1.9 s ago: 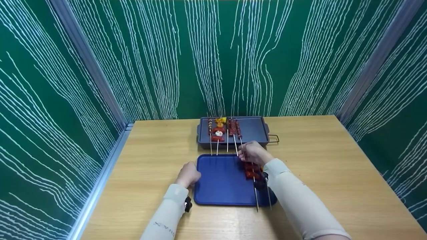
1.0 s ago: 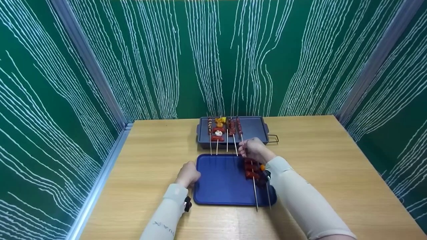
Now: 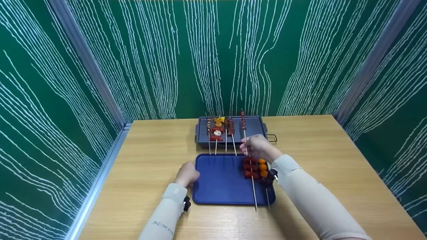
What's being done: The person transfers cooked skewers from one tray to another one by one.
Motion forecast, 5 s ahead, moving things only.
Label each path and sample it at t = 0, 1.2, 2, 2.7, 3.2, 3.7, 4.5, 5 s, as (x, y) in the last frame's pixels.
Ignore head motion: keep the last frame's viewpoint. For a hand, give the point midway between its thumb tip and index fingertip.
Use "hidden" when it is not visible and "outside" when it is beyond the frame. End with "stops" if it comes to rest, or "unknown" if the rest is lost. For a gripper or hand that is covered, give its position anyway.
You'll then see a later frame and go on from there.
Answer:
thin red meat skewer: (244, 125) (249, 125) (251, 130) (249, 141) (246, 148) (242, 159) (241, 168) (241, 169)
right hand: (251, 142) (257, 146) (259, 152) (260, 164) (257, 174) (254, 182) (251, 189) (251, 190)

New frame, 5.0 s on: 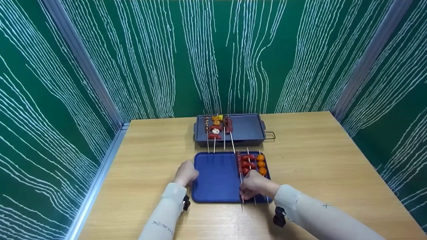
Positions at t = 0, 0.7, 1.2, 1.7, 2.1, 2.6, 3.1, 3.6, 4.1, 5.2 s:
right hand: (250, 188) (251, 189) (251, 188) (252, 169) (251, 158) (249, 151) (244, 150) (243, 147) (240, 144) (241, 142)

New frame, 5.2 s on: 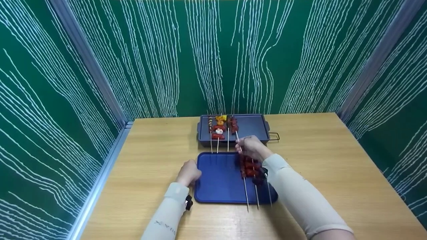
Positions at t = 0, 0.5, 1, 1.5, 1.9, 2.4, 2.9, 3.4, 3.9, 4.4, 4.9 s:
chunky red meat skewer: (235, 127) (238, 127) (239, 124) (239, 121) (241, 119) (241, 120) (242, 123) (241, 128) (241, 133) (239, 141) (239, 152)
right hand: (245, 142) (249, 141) (251, 141) (250, 141) (252, 140) (252, 143) (253, 147) (252, 154) (253, 160) (254, 169) (252, 179)

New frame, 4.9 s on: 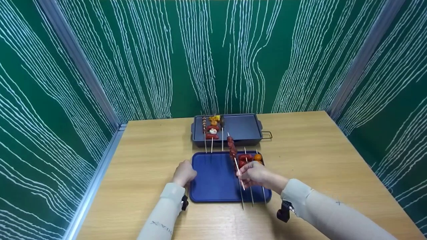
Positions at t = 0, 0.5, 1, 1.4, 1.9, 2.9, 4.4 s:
chunky red meat skewer: (233, 151) (233, 161) (229, 165) stops
right hand: (246, 176) (246, 186) (241, 188) (238, 188) (238, 189) (244, 182) (238, 148)

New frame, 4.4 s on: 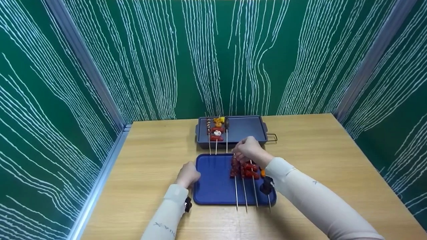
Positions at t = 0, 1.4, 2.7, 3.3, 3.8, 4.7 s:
dark brown meat skewer: (227, 127) (227, 127) (228, 123) (230, 117) (230, 114) (232, 120)
right hand: (242, 150) (234, 144) (236, 141) (238, 140) (239, 139) (242, 147)

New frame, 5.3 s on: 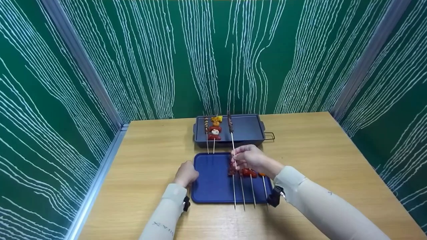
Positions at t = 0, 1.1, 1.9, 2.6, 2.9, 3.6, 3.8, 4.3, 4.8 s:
dark brown meat skewer: (231, 127) (227, 155) (224, 166) stops
right hand: (241, 156) (238, 183) (234, 191) (235, 193) (235, 195) (250, 176) (260, 174) (277, 173) (278, 179)

